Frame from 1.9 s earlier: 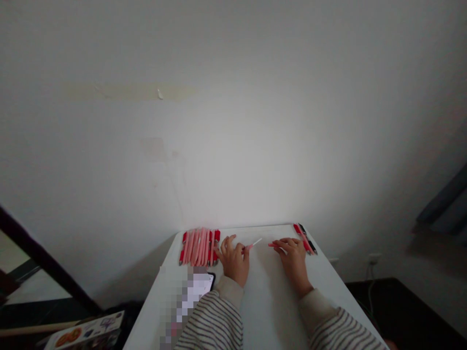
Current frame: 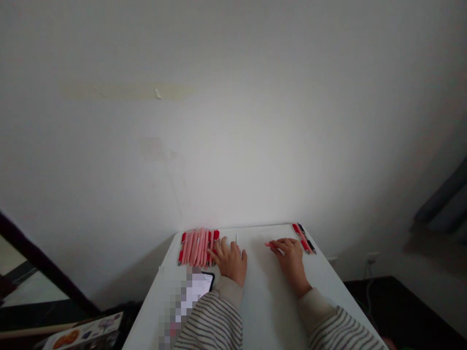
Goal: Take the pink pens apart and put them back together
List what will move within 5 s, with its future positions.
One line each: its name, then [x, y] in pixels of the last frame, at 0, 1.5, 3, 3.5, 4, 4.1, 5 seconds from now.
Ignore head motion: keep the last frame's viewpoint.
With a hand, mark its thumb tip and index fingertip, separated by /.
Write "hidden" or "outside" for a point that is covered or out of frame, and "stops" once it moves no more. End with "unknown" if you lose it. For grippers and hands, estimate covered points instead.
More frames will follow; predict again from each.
long pink pen barrel: [274, 244] [268, 252] stops
left hand: [242, 251]/[236, 247] [257, 257]/[256, 254] [251, 252]/[250, 255] [252, 253]/[250, 255] [255, 255]/[253, 253] [256, 255]/[255, 253] [260, 255]/[260, 254]
right hand: [273, 245]/[270, 242] [267, 254]/[259, 250] stops

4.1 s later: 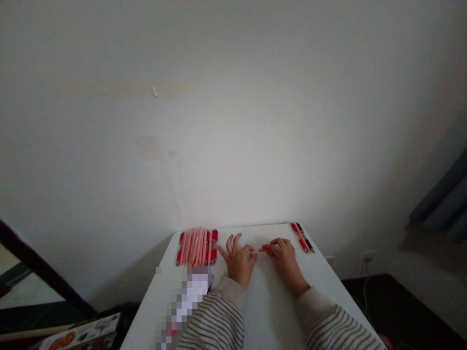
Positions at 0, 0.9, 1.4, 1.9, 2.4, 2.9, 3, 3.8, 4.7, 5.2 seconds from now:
left hand: [255, 255]/[254, 253] [258, 255]/[258, 254] [259, 256]/[258, 254] [259, 256]/[258, 254] [257, 255]/[257, 254] [256, 256]/[255, 255] [256, 256]/[255, 255] [255, 256]/[253, 255] [245, 252]/[244, 247] [238, 253]/[236, 247]
right hand: [268, 251]/[262, 247] [267, 251]/[261, 249] [269, 251]/[263, 246] [273, 250]/[264, 241] [276, 249]/[266, 244] [281, 246]/[271, 240] [281, 246]/[271, 240] [279, 247]/[270, 241] [275, 249]/[270, 248] [268, 251]/[264, 246]

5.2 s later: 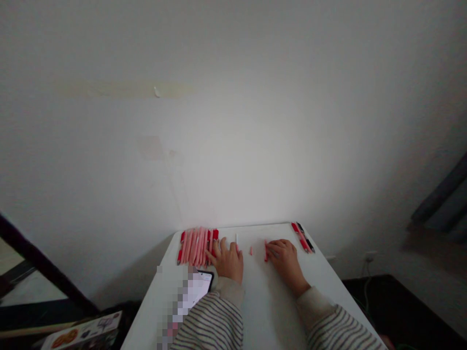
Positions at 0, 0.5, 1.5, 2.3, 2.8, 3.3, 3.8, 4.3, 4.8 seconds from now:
pink pen grip section: hidden hidden [237, 248] [250, 251] [251, 252] [250, 250] [248, 248] [244, 248] [237, 245]
white pen refill: [236, 241] [236, 241] [238, 242] [254, 247] [256, 250] [258, 248] [261, 246] stops
left hand: [238, 252]/[236, 246] [239, 253]/[234, 249] [236, 250]/[233, 249] [251, 252]/[250, 251] [254, 253]/[252, 251] [251, 251]/[250, 250] [247, 249]/[247, 248] [244, 248]/[243, 247] [236, 245]/[234, 248]

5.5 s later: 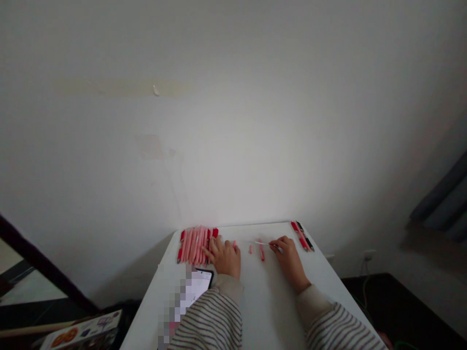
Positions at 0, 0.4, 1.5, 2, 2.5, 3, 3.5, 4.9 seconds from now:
left hand: [234, 245]/[230, 245] [234, 245]/[230, 245] [247, 248]/[248, 247] [241, 247]/[241, 247] [239, 249]/[238, 248] [239, 250]/[238, 247] [239, 250]/[238, 247] [247, 247]/[248, 248]

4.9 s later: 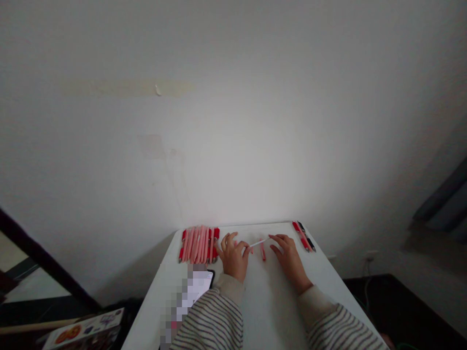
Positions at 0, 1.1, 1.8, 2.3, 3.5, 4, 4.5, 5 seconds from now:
white pen refill: [257, 243] [246, 245] [245, 240] stops
left hand: [248, 247]/[249, 248] [246, 255]/[245, 253] [242, 247]/[240, 240] [238, 259]/[236, 245] [240, 261]/[235, 250] [241, 261]/[235, 248] [240, 261]/[235, 247] [250, 253]/[249, 246]
right hand: [273, 245]/[269, 236] [274, 246]/[269, 237] [274, 247]/[269, 238] [273, 251]/[267, 246] [268, 248]/[263, 241] [260, 253]/[252, 247] [262, 248]/[255, 241] [268, 245]/[265, 244]

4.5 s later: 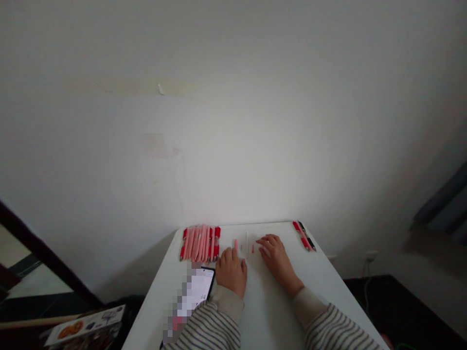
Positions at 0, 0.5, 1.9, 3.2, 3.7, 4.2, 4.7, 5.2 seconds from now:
left hand: [240, 260]/[236, 246] [250, 252]/[250, 246] [250, 252]/[253, 249] [256, 253]/[258, 252] stops
right hand: [263, 248]/[255, 241] [269, 245]/[266, 244] [266, 248]/[263, 247] [264, 250]/[260, 251] [263, 251]/[258, 251] [265, 250]/[264, 250] stops

